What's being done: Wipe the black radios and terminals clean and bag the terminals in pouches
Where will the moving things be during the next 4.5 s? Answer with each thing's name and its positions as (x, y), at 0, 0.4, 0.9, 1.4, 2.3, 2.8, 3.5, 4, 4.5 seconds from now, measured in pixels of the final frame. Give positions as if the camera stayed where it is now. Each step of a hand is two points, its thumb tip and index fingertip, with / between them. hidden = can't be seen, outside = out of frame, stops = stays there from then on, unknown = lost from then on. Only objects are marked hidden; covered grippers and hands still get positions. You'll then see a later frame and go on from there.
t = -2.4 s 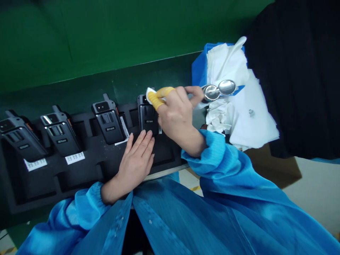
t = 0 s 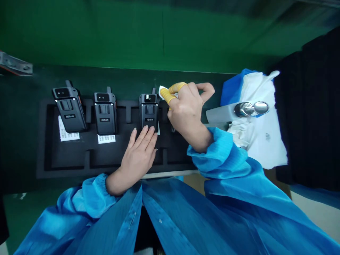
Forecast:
small white wipe: (161, 91) (156, 93) (156, 94) (155, 97) (154, 97) (161, 102) (144, 101) (110, 99) (112, 91)
left hand: (153, 148)/(159, 134) (154, 148)/(158, 134) (154, 148)/(158, 134) (146, 137)/(153, 130) (139, 97)/(149, 95) (138, 142)/(150, 135) (121, 151)/(133, 137) (106, 151)/(114, 134) (106, 151)/(115, 136)
right hand: (167, 97)/(161, 101) (164, 99)/(158, 104) (165, 101)/(158, 101) (160, 106)/(153, 103) (160, 104)/(154, 108) (165, 110)/(159, 113) (152, 107)/(145, 109) (114, 100)/(118, 106) (117, 97)/(115, 100)

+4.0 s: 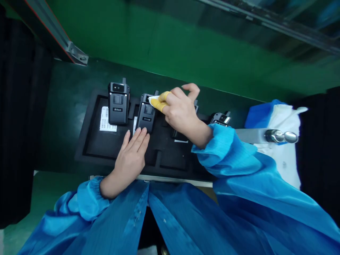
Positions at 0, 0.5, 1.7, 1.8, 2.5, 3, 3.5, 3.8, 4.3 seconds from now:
small white wipe: (153, 100) (160, 93) (132, 89) (132, 82) (121, 89) (130, 98) (161, 105) (260, 133) (238, 157)
left hand: (140, 148)/(153, 134) (141, 148)/(152, 135) (118, 139)/(126, 127) (118, 139)/(126, 127) (119, 139)/(127, 127) (118, 139)/(126, 127) (118, 137)/(127, 127) (121, 139)/(124, 123) (135, 126)/(104, 100)
right hand: (159, 101)/(156, 108) (164, 100)/(157, 102) (131, 90)/(133, 96) (130, 84)/(132, 92) (123, 89)/(126, 97) (131, 99)/(127, 100) (167, 111)/(161, 112) (266, 146)/(265, 133) (243, 166)/(238, 156)

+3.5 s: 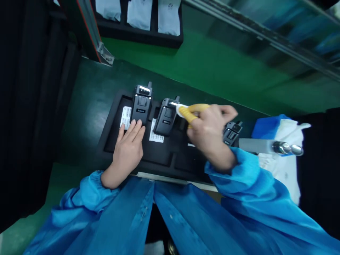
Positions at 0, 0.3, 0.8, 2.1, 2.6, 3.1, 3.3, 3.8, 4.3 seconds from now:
black handheld radio: (142, 105) (142, 105) (142, 105) (138, 96) stops
black handheld radio: (166, 117) (166, 117) (166, 117) (166, 117) (166, 117) (172, 111) (185, 108) (172, 107) (177, 110)
small white wipe: (180, 109) (270, 144) (244, 164) stops
left hand: (139, 137)/(147, 127) (143, 139)/(148, 124) (157, 127)/(132, 100) (120, 104)/(132, 103) (168, 136)/(155, 109) (172, 125)/(156, 109) (176, 113)/(174, 114) (158, 116)/(161, 113) (177, 135)/(175, 122)
right hand: (190, 116)/(180, 116) (279, 156)/(278, 144) (252, 174)/(246, 164) (230, 150)/(230, 140) (204, 146)/(219, 131) (211, 135)/(209, 125) (213, 129)/(203, 129) (203, 138)/(201, 125) (220, 154)/(219, 130)

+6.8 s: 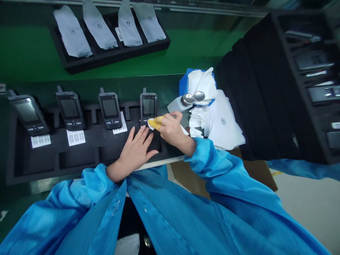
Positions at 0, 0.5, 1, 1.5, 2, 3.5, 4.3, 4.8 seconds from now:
small white wipe: (151, 123) (145, 117) (110, 99) (105, 101) (109, 99) (77, 116) (68, 100) (86, 113)
left hand: (156, 149)/(152, 133) (157, 147)/(152, 131) (124, 144)/(121, 133) (125, 144)/(120, 132) (124, 144)/(120, 132) (94, 145)/(91, 134) stops
right hand: (156, 122)/(151, 123) (148, 119)/(143, 120) (117, 99)/(113, 102) (109, 106)/(106, 106) (113, 101)/(111, 104) (76, 121)/(82, 122) (71, 103)/(76, 105) (90, 118)/(85, 117)

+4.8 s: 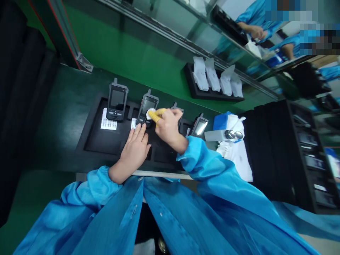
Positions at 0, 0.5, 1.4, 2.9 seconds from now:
small white wipe: (150, 113) (168, 104) (121, 88) (125, 95)
left hand: (147, 143)/(147, 134) (148, 143)/(148, 134) (125, 134)/(120, 122) (125, 135)/(122, 128)
right hand: (154, 119)/(145, 116) (172, 109)/(166, 109) (127, 94)/(119, 93) (128, 100)/(125, 103)

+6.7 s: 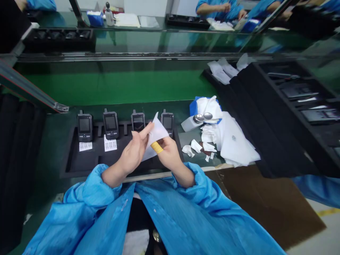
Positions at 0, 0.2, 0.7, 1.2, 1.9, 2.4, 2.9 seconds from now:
black handheld radio: (167, 123) (167, 123) (166, 123) (167, 122) (160, 114) (161, 103) (165, 109)
translucent white pouch: (155, 137) (143, 144) (138, 153) (131, 153) (138, 159) (151, 147) (165, 142)
left hand: (135, 130)/(159, 125) (146, 130)/(147, 121) (143, 132)/(136, 137) (139, 134)/(133, 135) (142, 135)/(135, 139) (152, 128)/(148, 124) (155, 138)/(151, 118)
right hand: (145, 141)/(147, 135) (149, 145)/(147, 139) (166, 108)/(166, 106) (171, 105)/(170, 106) (176, 88)/(164, 87) (178, 71)/(165, 76) (177, 77)/(166, 75)

